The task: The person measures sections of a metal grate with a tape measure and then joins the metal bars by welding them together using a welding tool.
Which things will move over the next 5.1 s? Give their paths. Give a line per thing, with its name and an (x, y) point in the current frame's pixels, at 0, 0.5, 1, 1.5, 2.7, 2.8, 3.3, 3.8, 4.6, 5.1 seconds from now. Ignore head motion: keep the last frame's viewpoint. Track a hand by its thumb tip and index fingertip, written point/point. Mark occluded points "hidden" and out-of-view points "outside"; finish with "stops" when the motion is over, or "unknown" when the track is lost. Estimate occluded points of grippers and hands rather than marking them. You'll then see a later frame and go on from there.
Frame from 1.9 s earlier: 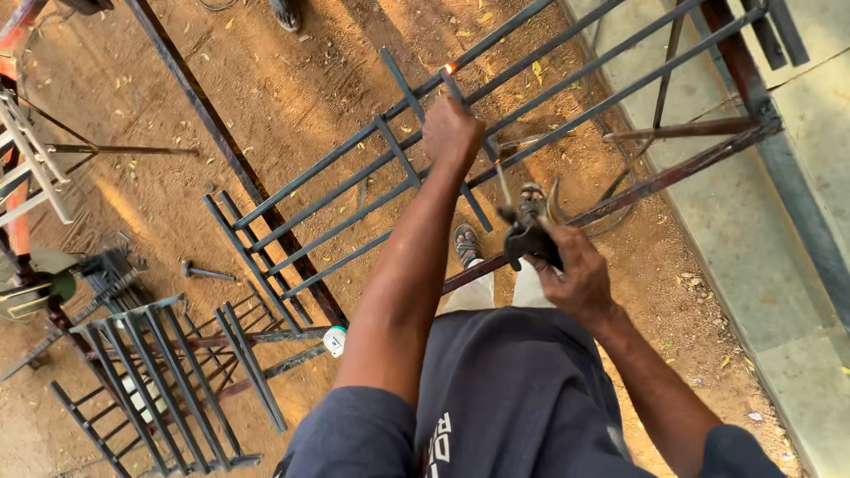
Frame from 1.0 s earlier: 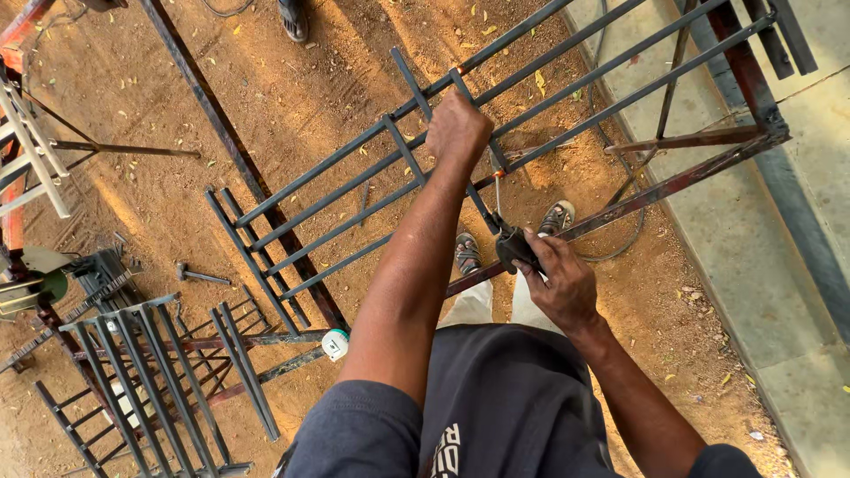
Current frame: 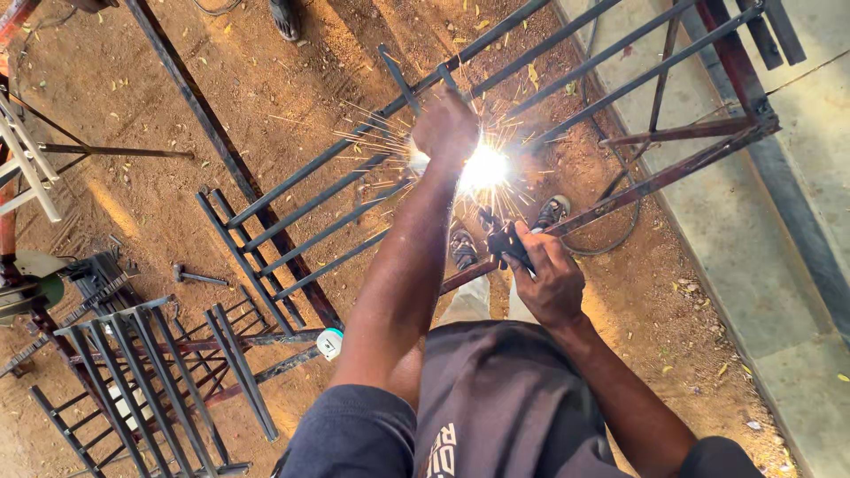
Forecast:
black welding electrode holder: (507, 243) (506, 244) (507, 242) (506, 241) (552, 252) (589, 244) (666, 182) (670, 167) (521, 208) (633, 201)
white and green tape measure: (329, 343) (329, 343) (329, 343) (329, 343) (329, 343) (329, 343) (329, 343) (329, 343) (332, 320) (287, 317)
left hand: (445, 85)/(452, 108) (457, 91)/(453, 94) (451, 105)/(463, 109) (448, 114)/(459, 107) (459, 115)/(451, 108) (453, 113)/(456, 106) (464, 117)/(437, 112) (464, 132)/(459, 141) (361, 317)/(330, 302) (319, 325)/(272, 302)
right hand: (506, 257)/(518, 225) (503, 257)/(517, 224) (506, 256)/(518, 222) (505, 257)/(519, 221) (554, 266)/(567, 228) (583, 259)/(602, 230) (640, 164)/(700, 148) (642, 184)/(647, 167) (470, 223)/(481, 212) (291, 309)/(295, 295)

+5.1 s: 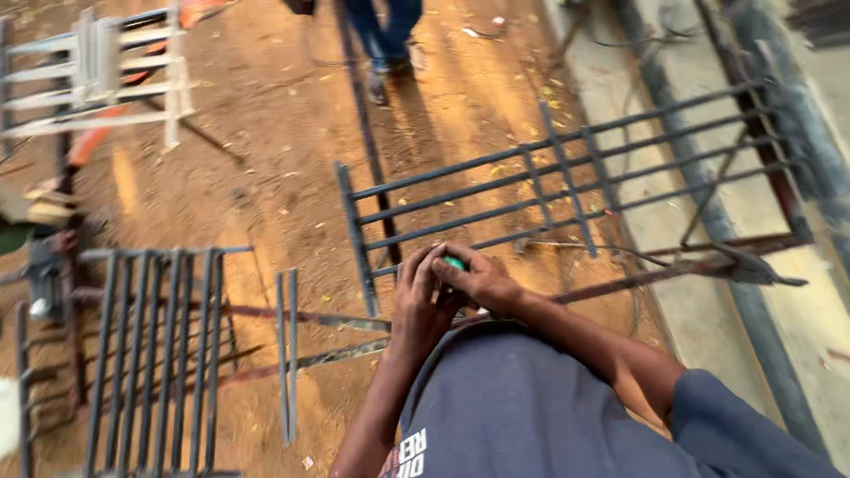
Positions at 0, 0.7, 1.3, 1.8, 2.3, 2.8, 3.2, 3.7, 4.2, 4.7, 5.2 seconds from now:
white and green tape measure: (452, 268) (505, 272) (568, 279) (633, 229) (615, 242) (620, 261) (612, 261) (625, 243) (622, 238) (617, 243) (599, 239)
short gray metal bar: hidden hidden hidden hidden hidden hidden hidden hidden (432, 40) (391, 119) (412, 213)
left hand: (468, 291)/(441, 249) (483, 276)/(486, 286) (389, 223)/(390, 226) (433, 235)/(431, 223) (428, 232)/(433, 235) (432, 234)/(434, 237) (432, 231)/(434, 233) (434, 171)/(429, 173) (412, 111)/(411, 118) (399, 128)/(394, 127) (427, 237)/(416, 229)
right hand: (440, 269)/(430, 265) (489, 283)/(491, 262) (556, 291)/(543, 274) (614, 236)/(618, 225) (596, 247)/(601, 230) (601, 259)/(608, 247) (591, 251)/(601, 240) (607, 238)/(615, 225) (601, 234)/(610, 222) (600, 242)/(608, 231) (581, 238)/(589, 229)

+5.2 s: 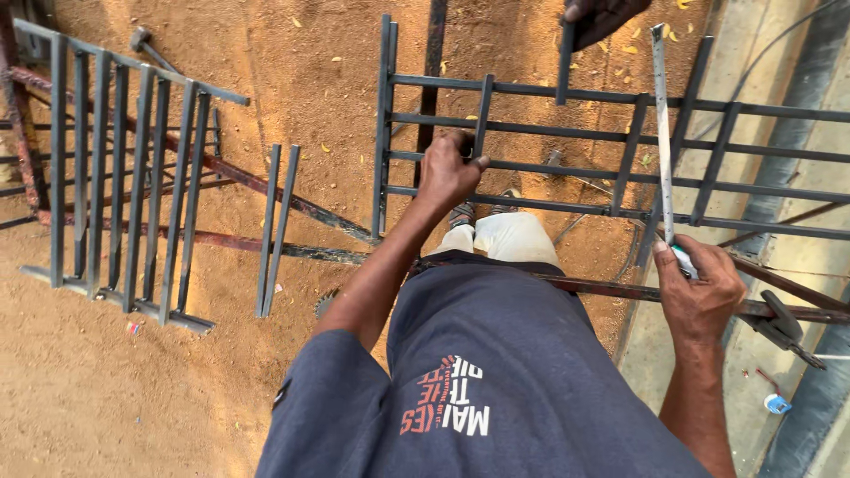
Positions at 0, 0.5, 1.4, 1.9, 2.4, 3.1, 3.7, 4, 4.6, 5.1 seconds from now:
white and green tape measure: (683, 262) (670, 259) (585, 104) (577, 98) (570, 99) (558, 92) stops
short gray metal bar: (479, 130) (474, 136) (469, 127) (467, 121) (469, 121) (462, 121) stops
left hand: (484, 163)/(474, 145) (479, 158)/(469, 143) (470, 134)/(469, 135) (473, 136)/(467, 134) (472, 142)/(469, 133) (462, 140)/(460, 137) (459, 138)/(456, 134) stops
right hand: (661, 246)/(676, 240) (646, 247)/(660, 238) (560, 122)/(563, 112) (551, 109)/(553, 97) (546, 110)/(547, 96) (537, 101)/(540, 90) stops

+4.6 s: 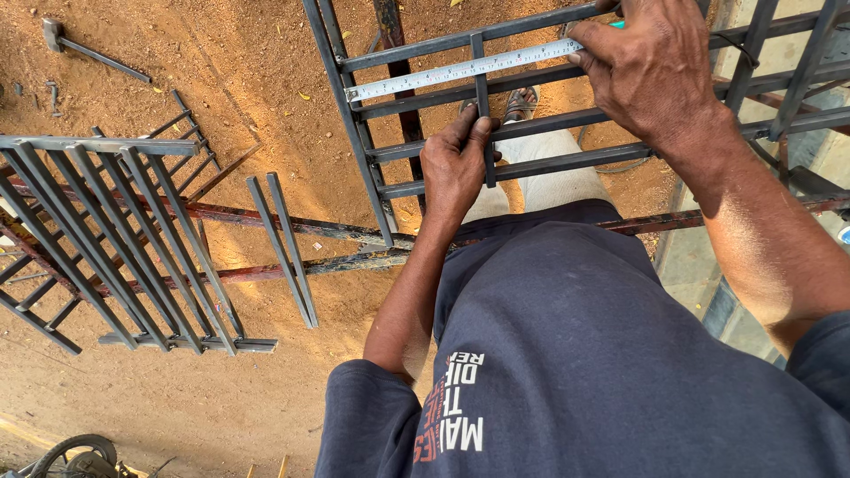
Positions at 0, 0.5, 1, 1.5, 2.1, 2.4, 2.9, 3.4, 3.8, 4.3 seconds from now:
white and green tape measure: (612, 35) (621, 41) (781, 157) (612, 172) (601, 178) (602, 179) (601, 181) (600, 178) (601, 179) outside
right hand: (585, 57)/(584, 41) (589, 66)/(590, 50) (738, 164)/(744, 150) (584, 190)/(587, 180) (570, 195)/(575, 183) (570, 196)/(575, 183) (570, 196)/(572, 183) (569, 194)/(572, 181) (569, 195)/(570, 182) (784, 84)/(792, 64)

